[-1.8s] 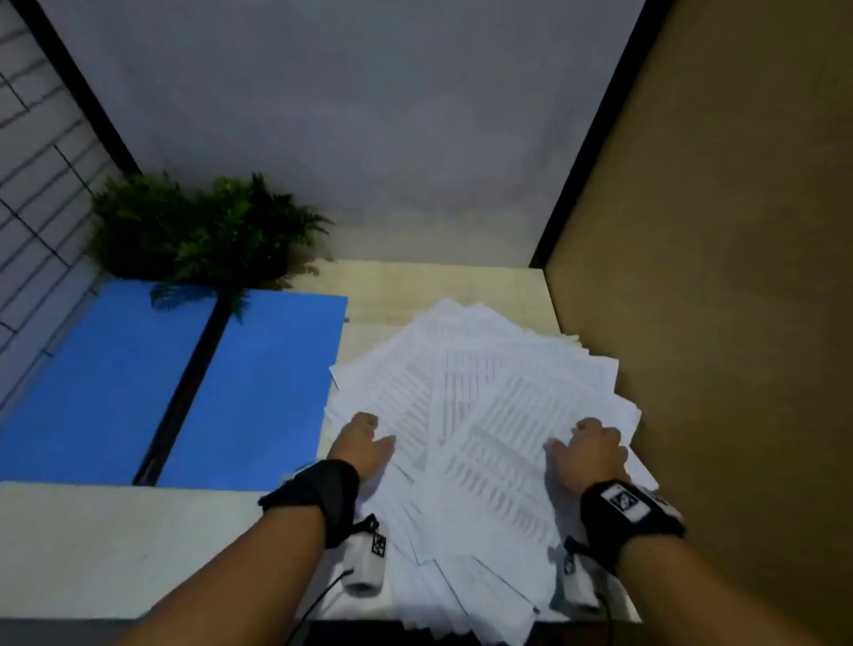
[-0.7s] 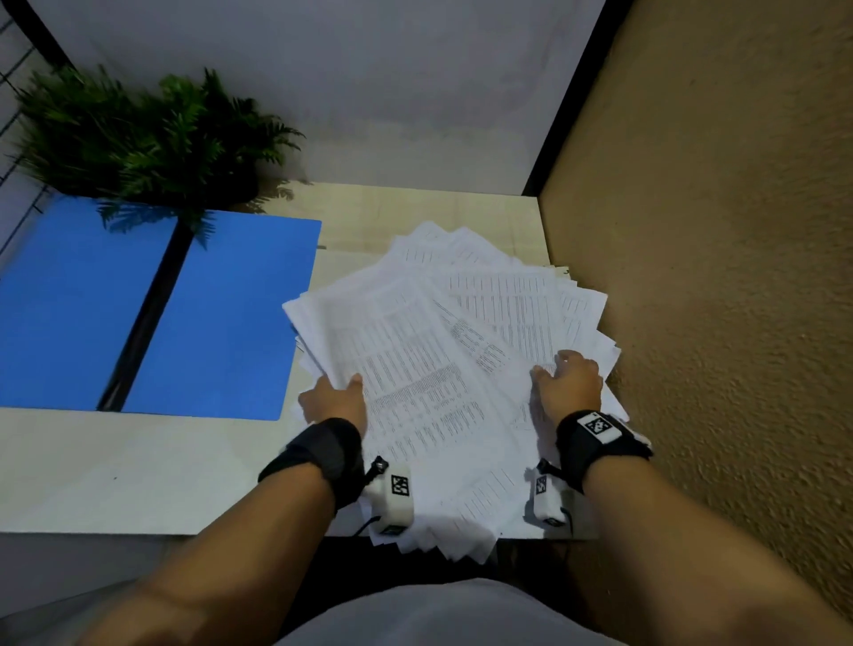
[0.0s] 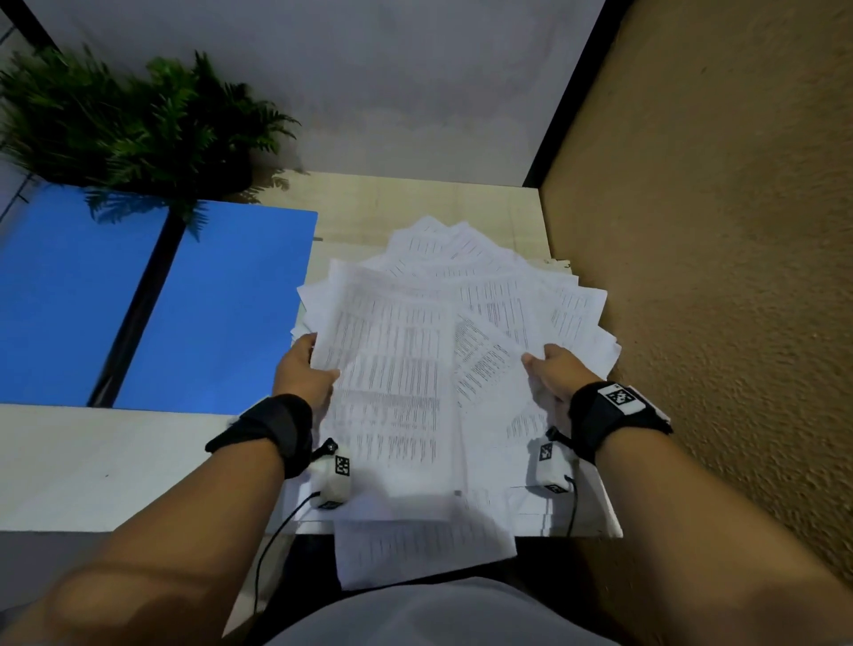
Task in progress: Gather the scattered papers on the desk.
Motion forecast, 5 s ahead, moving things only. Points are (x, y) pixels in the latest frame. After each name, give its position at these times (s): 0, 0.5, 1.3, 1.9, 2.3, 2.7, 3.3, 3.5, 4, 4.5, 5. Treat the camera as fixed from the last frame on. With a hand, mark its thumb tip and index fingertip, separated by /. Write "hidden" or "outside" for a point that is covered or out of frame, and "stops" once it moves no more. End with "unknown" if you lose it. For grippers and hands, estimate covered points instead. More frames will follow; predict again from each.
stack of printed white papers: (416, 386) (406, 391) (400, 401) (415, 391) (453, 369) (473, 385) (450, 343) (448, 344) (418, 338) (398, 370) (415, 387)
left hand: (343, 373)/(330, 342) (323, 360)/(313, 343) (327, 389)/(326, 381) (344, 371)/(322, 336) (407, 315)/(407, 300) (452, 356)/(446, 336) (401, 313)/(369, 295) (409, 314)/(378, 285) (359, 299)/(363, 288) (334, 353)/(327, 343) (369, 357)/(330, 351)
right hand: (522, 357)/(526, 360) (479, 361)/(479, 373) (485, 369)/(510, 352) (524, 392)/(584, 378) (589, 384)/(585, 379) (598, 379)/(584, 372) (559, 369)/(575, 364) (545, 375)/(541, 366) (497, 429)/(505, 396) (687, 266)/(696, 258) (481, 399)/(494, 376)

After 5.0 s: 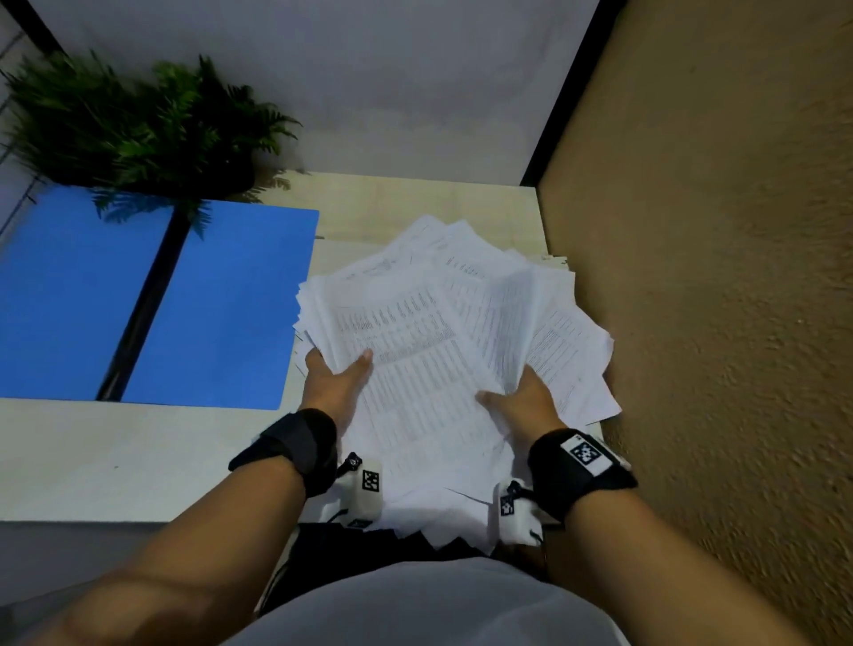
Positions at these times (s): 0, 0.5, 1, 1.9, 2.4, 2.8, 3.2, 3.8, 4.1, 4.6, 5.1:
stack of printed white papers: (416, 380) (415, 394) (415, 386) (393, 399) (395, 391) (403, 397) (432, 393) (504, 385) (494, 370) (477, 379) (338, 372)
left hand: (370, 351)/(332, 346) (371, 382)/(356, 361) (362, 386)/(358, 353) (337, 392)/(331, 373) (335, 379)/(324, 370) (339, 394)/(335, 376) (377, 372)/(369, 346) (405, 340)/(406, 348) (391, 382)/(400, 379) (427, 378)/(421, 364) (277, 397)/(269, 384)
right hand: (480, 391)/(493, 369) (481, 378)/(465, 367) (536, 353)/(533, 351) (480, 332)/(507, 339) (546, 378)/(538, 373) (485, 365)/(497, 372) (469, 388)/(473, 363) (562, 395)/(579, 378) (551, 385)/(558, 362) (524, 365)/(528, 355) (526, 369)/(544, 329)

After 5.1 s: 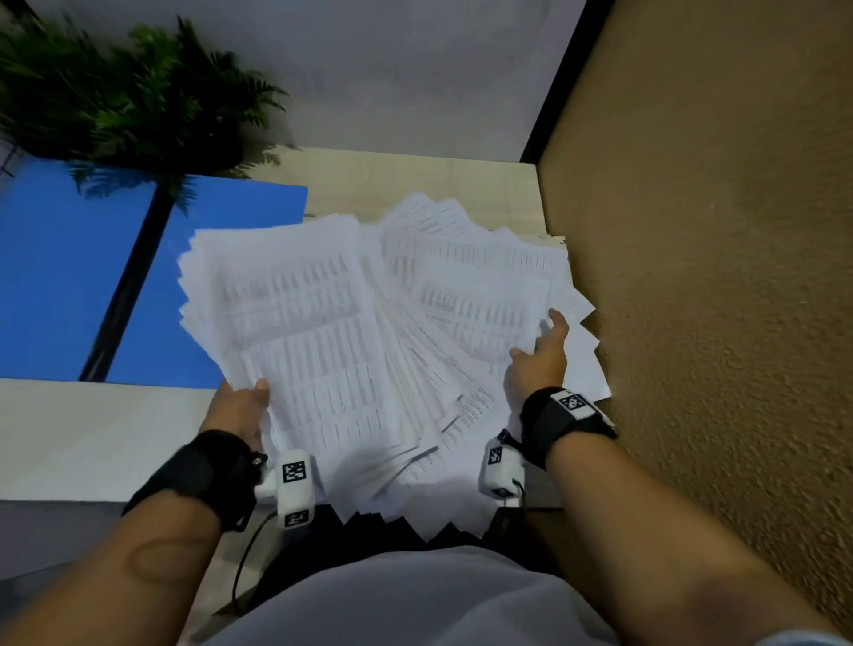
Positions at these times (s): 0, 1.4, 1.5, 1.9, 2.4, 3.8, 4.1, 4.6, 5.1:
stack of printed white papers: (327, 353) (397, 355) (410, 368) (432, 360) (303, 345) (372, 376) (395, 359) (386, 376) (381, 371)
left hand: (264, 378)/(256, 365) (343, 373)/(341, 361) (362, 372)/(361, 365) (397, 372)/(348, 339) (255, 365)/(247, 360) (327, 372)/(310, 363) (307, 328)/(294, 335) (327, 351)/(296, 355) (331, 396)/(328, 366)
right hand: (519, 352)/(539, 311) (492, 354)/(481, 342) (494, 342)/(479, 352) (472, 368)/(477, 352) (433, 402)/(470, 351) (577, 197)/(651, 158) (484, 308)/(481, 285) (453, 389)/(471, 363) (512, 339)/(525, 334)

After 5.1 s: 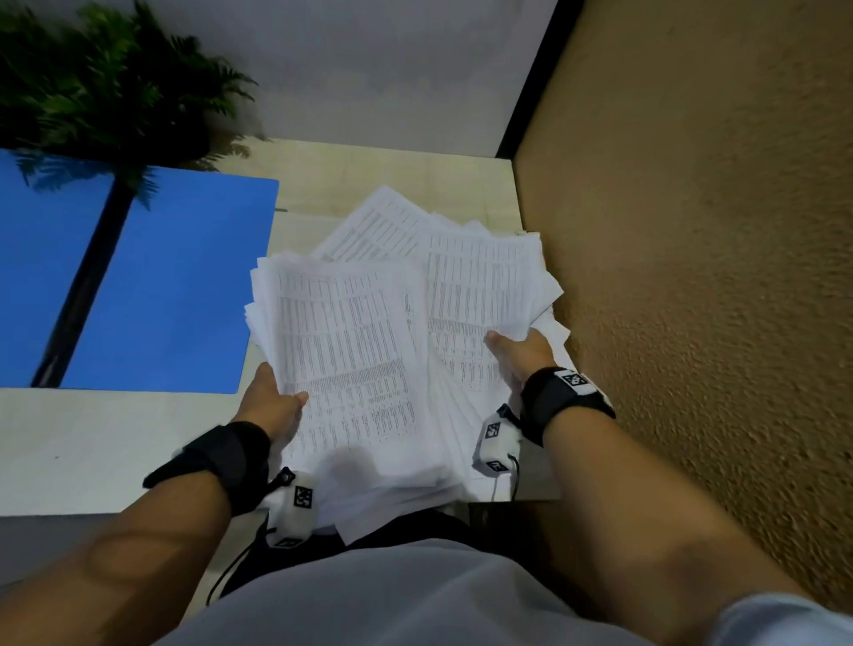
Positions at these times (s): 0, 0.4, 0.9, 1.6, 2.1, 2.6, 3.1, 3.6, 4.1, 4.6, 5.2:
stack of printed white papers: (357, 370) (354, 371) (352, 386) (363, 372) (366, 366) (332, 279) (381, 280) (350, 246) (341, 280) (333, 321) (374, 328)
left hand: (306, 397)/(303, 366) (301, 400)/(297, 360) (301, 386)/(293, 359) (325, 363)/(289, 361) (305, 392)/(300, 362) (263, 293)/(256, 295) (320, 264)/(319, 258) (293, 266)/(292, 257) (279, 285)/(274, 276) (290, 321)/(285, 314) (297, 343)/(292, 320)
right hand: (489, 336)/(501, 331) (516, 311)/(536, 292) (541, 242)/(543, 227) (429, 375)/(437, 385) (495, 361)/(506, 354) (487, 331)/(503, 332) (495, 343)/(507, 343) (462, 354)/(506, 331) (565, 312)/(579, 311) (515, 264)/(528, 265) (481, 313)/(488, 303)

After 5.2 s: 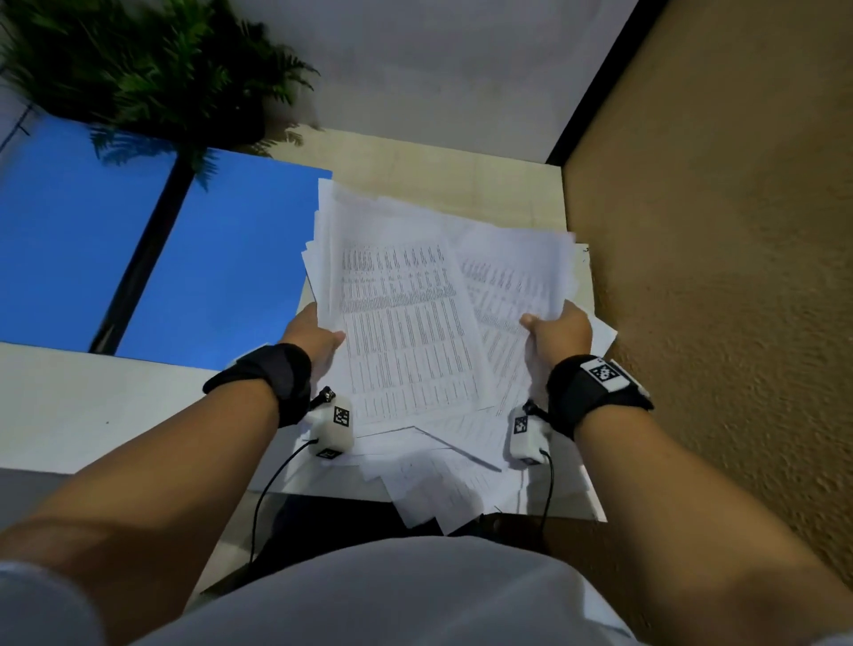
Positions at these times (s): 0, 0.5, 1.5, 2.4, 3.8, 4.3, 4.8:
stack of printed white papers: (416, 326) (400, 334) (490, 360) (508, 328) (474, 342) (426, 356) (397, 358)
left hand: (339, 334)/(335, 311) (337, 346)/(328, 319) (359, 332)/(345, 306) (384, 328)/(381, 324) (361, 357)/(337, 368) (377, 318)/(338, 323) (346, 373)/(334, 356)
right hand: (526, 322)/(533, 312) (495, 305)/(513, 311) (536, 376)/(546, 357) (550, 362)/(551, 336) (538, 348)/(542, 332) (488, 338)/(493, 335) (515, 339)/(577, 321)

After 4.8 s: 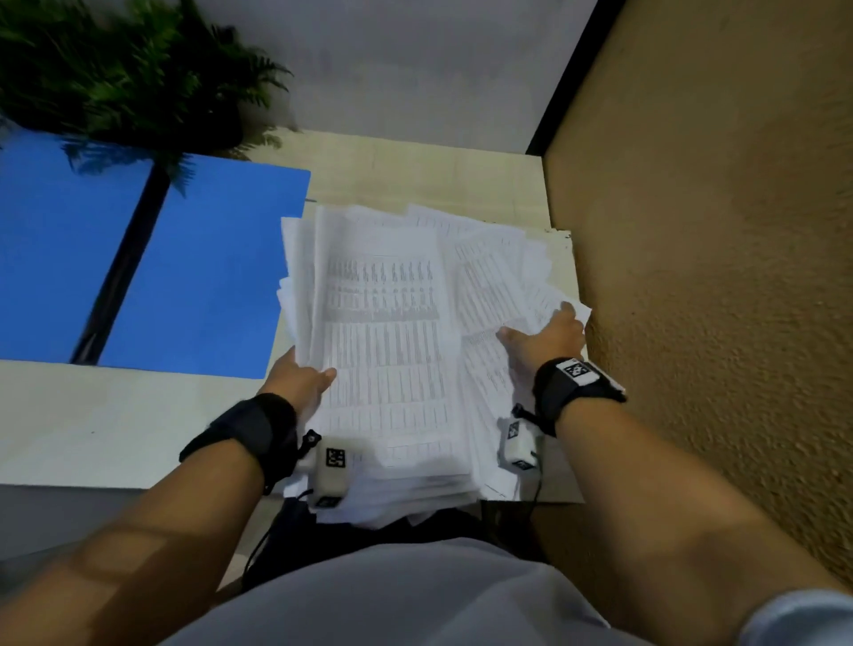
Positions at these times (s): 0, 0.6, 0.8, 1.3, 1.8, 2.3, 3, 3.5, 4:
stack of printed white papers: (384, 353) (382, 356) (379, 365) (375, 356) (370, 357) (373, 358) (377, 361) (391, 358) (385, 336)
left hand: (332, 370)/(320, 354) (332, 374)/(321, 355) (330, 327)/(330, 332) (328, 374)/(322, 347) (326, 378)/(314, 345) (323, 378)/(312, 345) (325, 381)/(321, 346) (327, 333)/(320, 333) (317, 346)/(316, 341)
right hand: (500, 328)/(561, 307) (620, 243)/(607, 258) (518, 287)/(519, 303) (494, 320)/(528, 322) (534, 357)/(553, 360) (518, 353)/(539, 358) (638, 211)/(656, 183) (464, 314)/(470, 307) (468, 305)/(453, 290)

